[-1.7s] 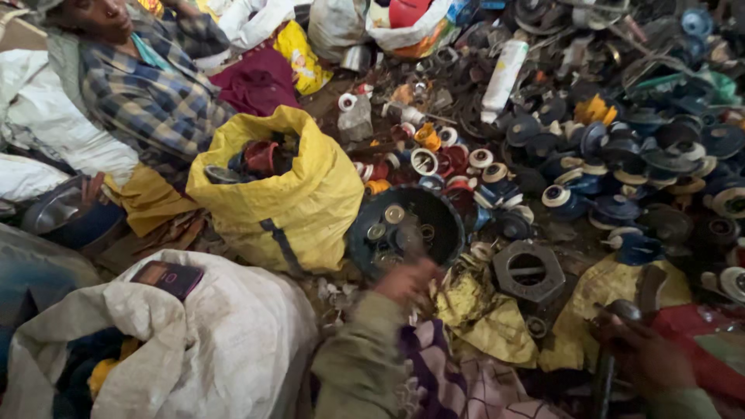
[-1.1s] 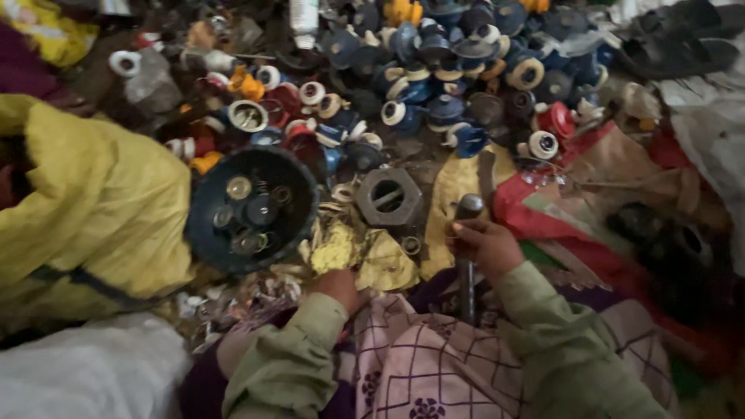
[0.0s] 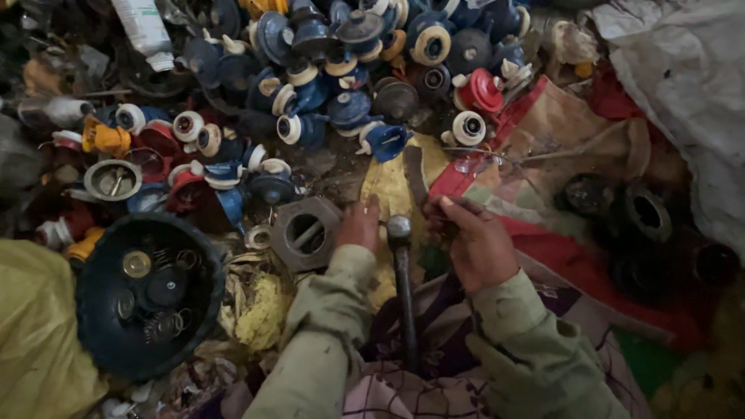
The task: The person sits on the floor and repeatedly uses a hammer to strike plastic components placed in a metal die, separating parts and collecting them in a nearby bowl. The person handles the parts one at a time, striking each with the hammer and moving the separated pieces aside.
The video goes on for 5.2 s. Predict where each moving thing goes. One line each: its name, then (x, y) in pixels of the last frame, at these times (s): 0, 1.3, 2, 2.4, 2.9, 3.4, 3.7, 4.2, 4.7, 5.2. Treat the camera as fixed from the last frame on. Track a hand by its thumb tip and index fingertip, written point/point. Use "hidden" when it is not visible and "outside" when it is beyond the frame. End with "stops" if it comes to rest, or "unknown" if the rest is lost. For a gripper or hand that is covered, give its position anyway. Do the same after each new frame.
metal hammer: (403, 277) (396, 282) (396, 288) (395, 282) (398, 280) (396, 305) (400, 303) (400, 296) (398, 292) (392, 300)
cream plastic ring: hidden hidden hidden hidden (247, 244) (384, 257) (393, 252) (391, 250) (391, 250) (293, 349)
left hand: (371, 218)/(372, 203) (338, 295)/(341, 282) (307, 277)/(309, 267) (251, 261)/(243, 228) (257, 252)/(234, 221) (275, 274)/(264, 268) (275, 285)/(269, 273) (340, 274)/(340, 274) (337, 272)/(336, 261) (268, 322)/(305, 317)
right hand: (450, 202)/(440, 201) (413, 219)/(402, 223) (389, 233)/(381, 238) (387, 232)/(380, 235) (385, 229)/(378, 235) (397, 220)/(369, 242) (405, 218)/(378, 238) (401, 218)/(376, 233) (399, 219)/(381, 233) (364, 274)/(371, 255)

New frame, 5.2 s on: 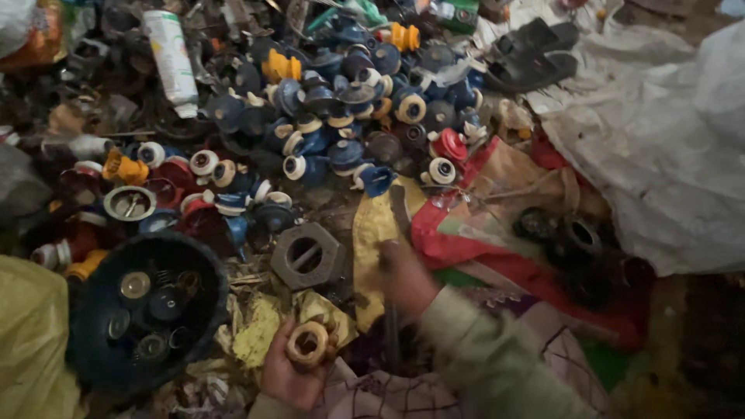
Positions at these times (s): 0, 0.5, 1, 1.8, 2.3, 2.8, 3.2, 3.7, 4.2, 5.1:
cream plastic ring: (307, 343) (318, 339) (326, 331) (283, 321) (344, 315) (403, 309) outside hidden hidden hidden
left hand: (286, 317)/(317, 314) (297, 311)/(329, 310) (311, 307)/(337, 310) (254, 305)/(286, 296) (326, 342)/(333, 314) (183, 313)/(227, 302) (242, 285)/(276, 291) (249, 315)/(255, 292) (262, 305)/(285, 313) (268, 314)/(250, 294)
right hand: (368, 278)/(373, 263) (449, 200)/(452, 190) (452, 195)/(449, 183) (304, 339)/(296, 324) (346, 302)/(318, 310) (425, 284)/(395, 287) outside (494, 198)/(467, 200) (417, 241)/(422, 245) (412, 246)/(417, 224)

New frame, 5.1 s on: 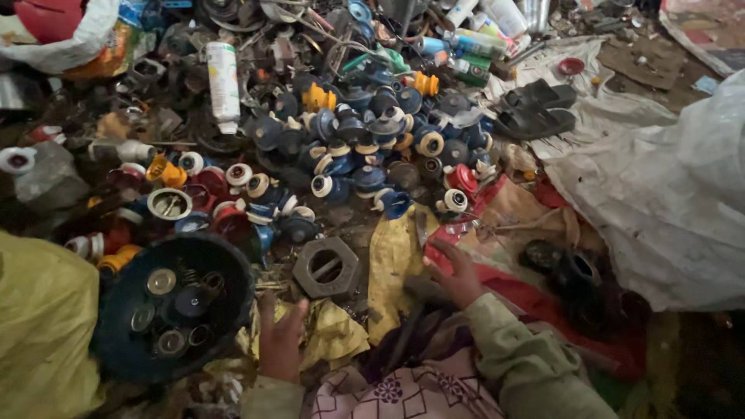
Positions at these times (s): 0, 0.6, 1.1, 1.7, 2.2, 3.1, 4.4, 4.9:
blue regulator body with cream knob: (428, 141) (428, 141) (428, 141) (428, 141) (428, 141) (428, 141) (418, 165) (362, 289)
left hand: (300, 309)/(282, 291) (312, 396)/(295, 336) (315, 333)/(376, 311) (304, 333)/(365, 307) (306, 324)/(374, 305) (287, 321)/(334, 290) (340, 284)/(363, 299) (365, 315)/(364, 303)
right hand: (429, 264)/(434, 246) (320, 397)/(303, 335) (345, 322)/(349, 266) (349, 323)/(359, 272) (345, 326)/(350, 276) (324, 319)/(320, 277) (428, 184)/(440, 174) (386, 306)/(387, 298)

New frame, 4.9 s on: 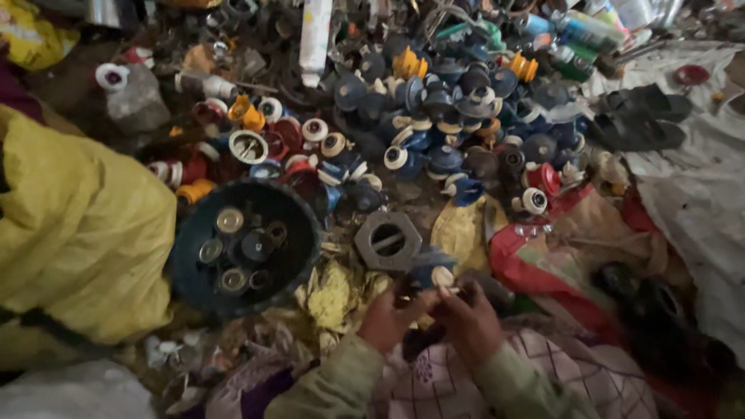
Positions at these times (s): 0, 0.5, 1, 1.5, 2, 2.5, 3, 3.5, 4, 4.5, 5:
metal hammer: (487, 293) (487, 293) (473, 304) (482, 293) (467, 296) (490, 237) (413, 278) (411, 267) (427, 271) (504, 274) (469, 256)
blue regulator body with cream knob: (432, 274) (404, 276) (385, 264) (380, 263) (380, 270) (374, 258) (375, 260) (374, 263) (381, 265) stops
left hand: (428, 300)/(425, 286) (416, 281)/(400, 265) (380, 254)/(360, 250) (386, 280)/(350, 257) (394, 286)/(385, 274) (386, 277)/(379, 277) (389, 282)/(376, 285) (386, 283)/(366, 276) (392, 285)/(374, 261) (392, 285)/(366, 258) (389, 286)/(363, 266)
right hand: (450, 295)/(451, 287) (432, 314)/(426, 297) (473, 267)/(467, 263) (461, 294)/(455, 293) (474, 277)/(470, 275) (479, 283)/(490, 242) (418, 310)/(424, 275) (410, 296)/(420, 267) (425, 304)/(433, 285) (481, 314)/(479, 308) (465, 308)/(465, 283)

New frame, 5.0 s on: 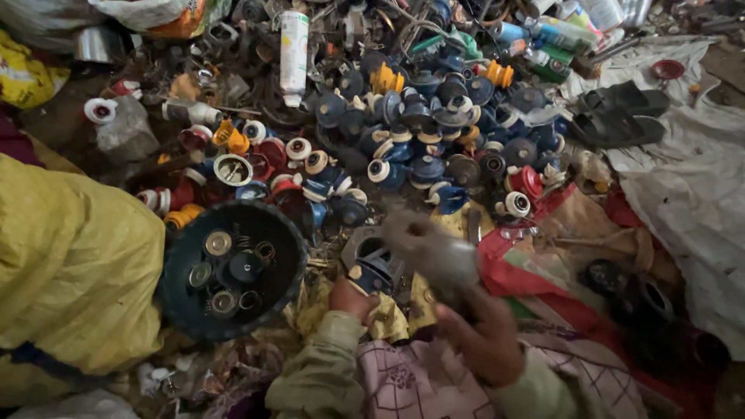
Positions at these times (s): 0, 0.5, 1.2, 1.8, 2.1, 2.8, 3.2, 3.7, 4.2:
metal hammer: (442, 265) (461, 257) (450, 280) (425, 307) stops
blue regulator body with cream knob: (368, 278) (366, 278) (348, 297) (333, 307) (342, 309) (341, 304) (347, 303) (358, 311) (376, 331)
round blue cap: hidden (378, 258) (368, 267) (352, 268) (362, 268) (357, 263) (363, 271) (382, 276) (409, 299)
left hand: (377, 298)/(352, 279) (374, 295)/(355, 280) (354, 319)/(346, 287) (346, 329)/(335, 297) (351, 329)/(340, 304) (350, 320)/(335, 303) (361, 322)/(337, 300) (362, 336)/(344, 295) (376, 360)/(373, 304)
right hand: (443, 317)/(443, 292) (457, 283)/(454, 278) (443, 301)/(440, 275) (399, 321)/(395, 296) (400, 317)/(392, 298) (437, 280)/(441, 274) (428, 240)/(429, 226) (426, 292)/(430, 271) (421, 285)/(414, 288)

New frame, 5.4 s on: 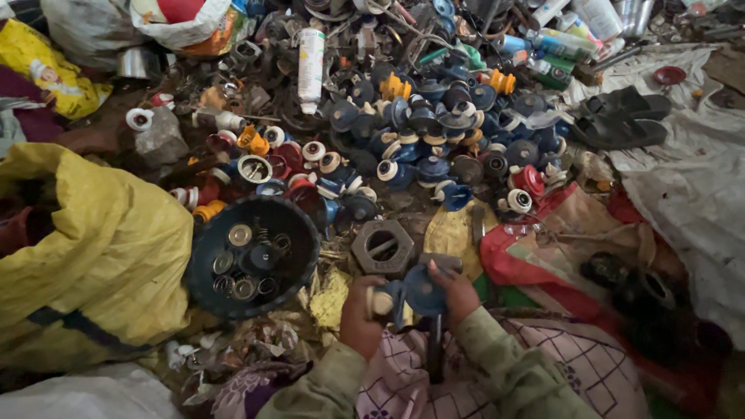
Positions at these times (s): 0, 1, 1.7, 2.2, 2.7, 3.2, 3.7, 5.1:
blue regulator body with cream knob: (387, 303) (412, 321) (380, 287) (377, 285) (376, 301) (385, 309) (381, 305) (389, 310)
round blue cap: (425, 289) (459, 258) (346, 175) (146, 214) (223, 264) stops
left hand: (389, 314)/(381, 285) (403, 329)/(405, 304) (377, 303)/(349, 281) (379, 302)/(356, 279) (384, 313)/(368, 282) (391, 327)/(379, 289) (389, 324)/(381, 291) (398, 319)/(387, 291)
right hand: (431, 271)/(427, 267) (490, 239)/(475, 239) (336, 200)/(311, 181) (401, 260)/(406, 244) (411, 289)/(410, 276) (407, 303)/(408, 285) (402, 321)/(405, 305) (408, 307)/(410, 304)

